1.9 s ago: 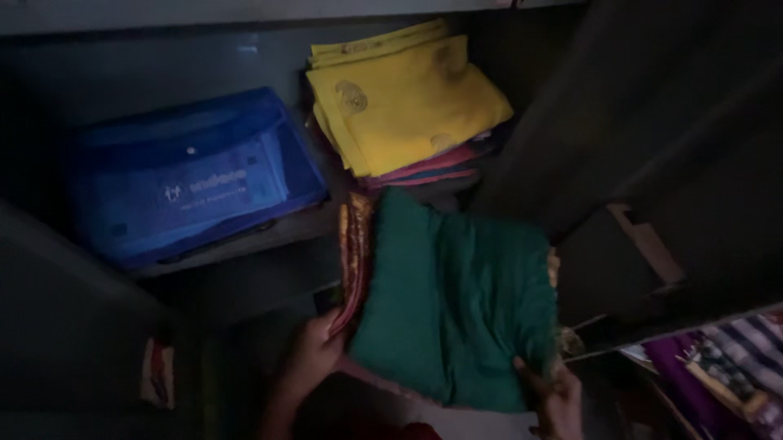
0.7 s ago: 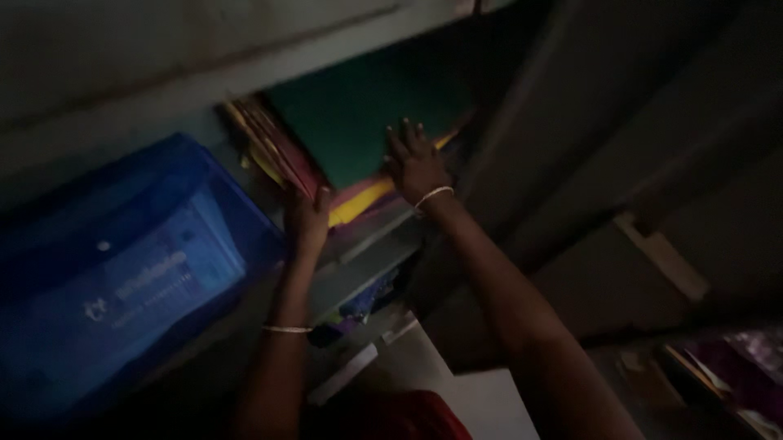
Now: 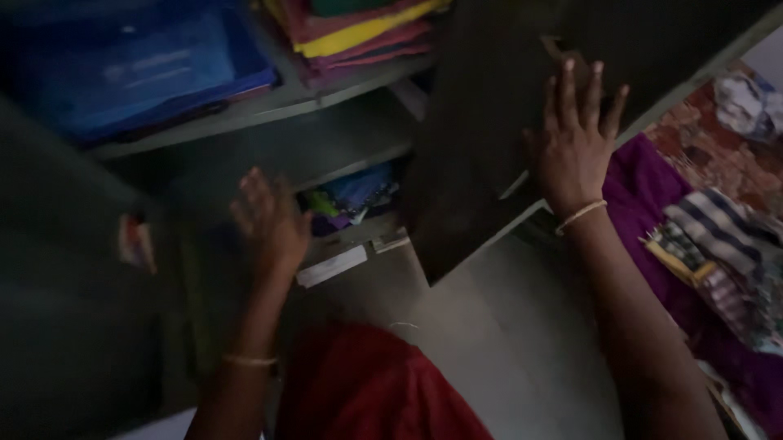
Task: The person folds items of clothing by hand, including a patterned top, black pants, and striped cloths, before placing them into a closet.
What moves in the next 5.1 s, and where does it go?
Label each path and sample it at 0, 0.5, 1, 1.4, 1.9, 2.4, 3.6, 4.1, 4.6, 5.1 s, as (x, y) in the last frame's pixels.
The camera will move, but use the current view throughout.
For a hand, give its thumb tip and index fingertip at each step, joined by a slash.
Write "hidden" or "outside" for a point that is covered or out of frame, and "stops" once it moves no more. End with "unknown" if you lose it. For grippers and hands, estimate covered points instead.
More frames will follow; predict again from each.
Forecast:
left hand: (309, 211)/(277, 176) (183, 384)/(167, 356) (190, 398)/(162, 376) (290, 398)/(256, 367) outside outside/(563, 425) outside outside outside outside
right hand: (530, 128)/(554, 78) (556, 145)/(552, 114) (551, 253)/(569, 199) (593, 331)/(623, 282) (675, 321)/(738, 279) outside/(689, 421) outside outside outside outside

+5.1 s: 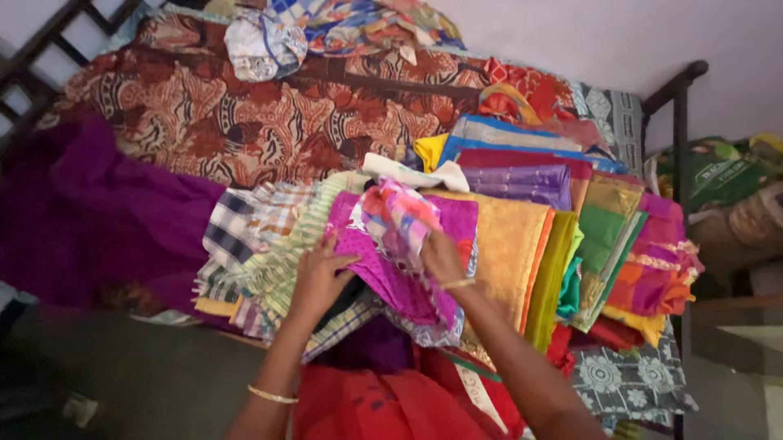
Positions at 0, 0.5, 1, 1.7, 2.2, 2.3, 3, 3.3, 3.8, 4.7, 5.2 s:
magenta and floral cloth bundle: (401, 244) (410, 233) (540, 102) (444, 118) stops
geometric patterned shorts: (431, 328) (431, 328) (431, 328) (431, 328) (426, 280) (423, 280) (418, 233) (387, 228) (363, 256) (360, 279) (350, 177)
left hand: (352, 275)/(356, 257) (383, 222)/(385, 204) (374, 262)/(370, 237) (364, 294)/(344, 261) (359, 312)/(337, 276) (355, 310)/(333, 272) (334, 290)/(341, 276) (321, 283)/(358, 287) (303, 275)/(268, 245) (300, 278)/(313, 253) (144, 180)/(124, 143)
right hand: (417, 236)/(405, 223) (432, 225)/(425, 209) (514, 122)/(513, 88) (373, 311)/(388, 272) (372, 297)/(395, 268) (377, 297)/(396, 268) (413, 265)/(403, 253) (387, 273)/(368, 256) (413, 262)/(430, 228) (363, 279)/(379, 216) (491, 132)/(520, 111)

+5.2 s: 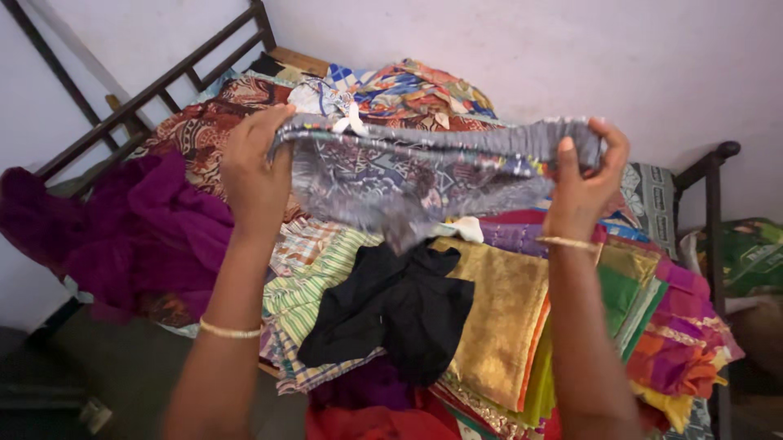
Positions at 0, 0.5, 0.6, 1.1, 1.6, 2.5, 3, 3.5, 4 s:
geometric patterned shorts: (422, 177) (383, 231) (381, 230) (389, 235) (388, 239) (417, 250) (410, 248) (402, 257) (425, 256)
left hand: (287, 145)/(287, 113) (349, 313)/(343, 277) (372, 296)/(373, 272) (374, 262)/(372, 264) (374, 277)/(375, 270) (466, 373)/(471, 372) (348, 238)/(358, 232) (335, 263)/(346, 259) (340, 197)/(348, 194)
right hand: (561, 145)/(588, 130) (450, 290)/(465, 271) (446, 285)/(458, 266) (417, 298)/(417, 289) (403, 295)/(404, 280) (434, 227)/(428, 221) (465, 231)/(459, 221) (504, 235)/(497, 218) (473, 165)/(468, 146)

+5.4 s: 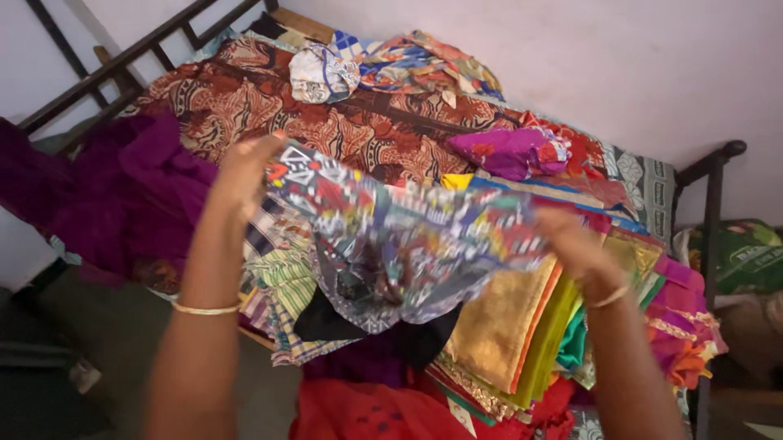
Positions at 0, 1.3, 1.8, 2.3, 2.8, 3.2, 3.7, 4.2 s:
geometric patterned shorts: (398, 238) (369, 267) (364, 265) (375, 271) (395, 229) (390, 244) (407, 267) (416, 261)
left hand: (278, 138)/(289, 149) (375, 298)/(367, 268) (355, 280)/(351, 272) (318, 224)/(316, 224) (342, 234)/(342, 228) (346, 235)/(341, 230) (371, 217)/(400, 230) (379, 234)/(371, 205)
right hand: (540, 222)/(515, 214) (393, 271)/(387, 248) (435, 236)/(429, 241) (444, 273)/(436, 277) (460, 248)/(456, 239) (428, 279)/(431, 271) (452, 260)/(412, 261) (465, 267)/(470, 261)

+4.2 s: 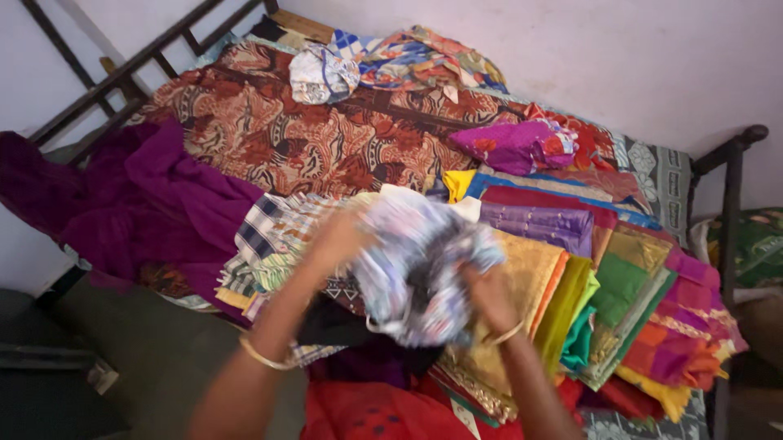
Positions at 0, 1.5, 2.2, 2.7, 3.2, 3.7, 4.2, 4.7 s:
geometric patterned shorts: (416, 269) (397, 213) (332, 209) (387, 261) (373, 228) (439, 176) (407, 213) (410, 240)
left hand: (375, 245)/(366, 214) (265, 172)/(262, 153) (333, 126)/(363, 89) (345, 227)/(389, 187) (282, 196)/(293, 150) (309, 212)/(322, 179) (313, 250)/(321, 228) (327, 298)/(312, 267)
right hand: (467, 271)/(473, 264) (494, 208)/(497, 181) (419, 144)/(420, 114) (398, 235)/(389, 233) (453, 193)/(456, 192) (534, 240)/(532, 230) (483, 280)/(486, 273) (520, 309)/(518, 297)

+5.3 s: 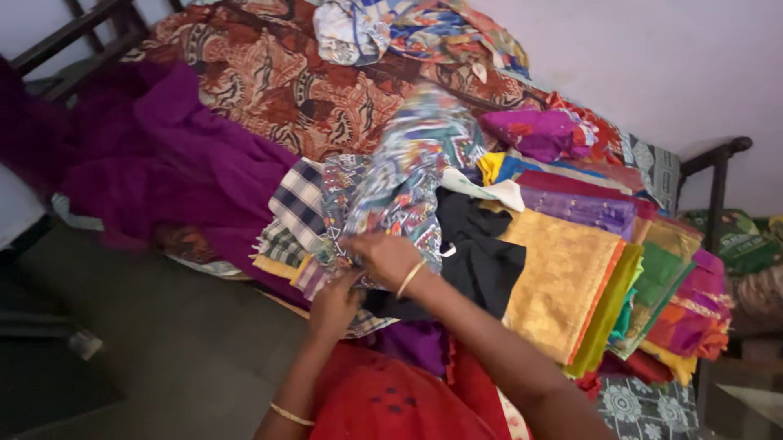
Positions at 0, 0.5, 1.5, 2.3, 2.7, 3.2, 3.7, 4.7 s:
geometric patterned shorts: (391, 196) (370, 215) (387, 256) (377, 216) (367, 225) (312, 320) (265, 410) outside
left hand: (357, 291)/(362, 270) (352, 290)/(341, 269) (370, 258)/(385, 263) (333, 238)/(313, 224) (328, 275)/(350, 265) (277, 344)/(308, 318) (190, 426)/(229, 382) outside
right hand: (362, 254)/(344, 241) (364, 297)/(348, 260) (441, 333)/(406, 320) (376, 272)/(358, 239) (380, 255)/(353, 233) (397, 320)/(393, 325) (313, 390)/(301, 362) outside

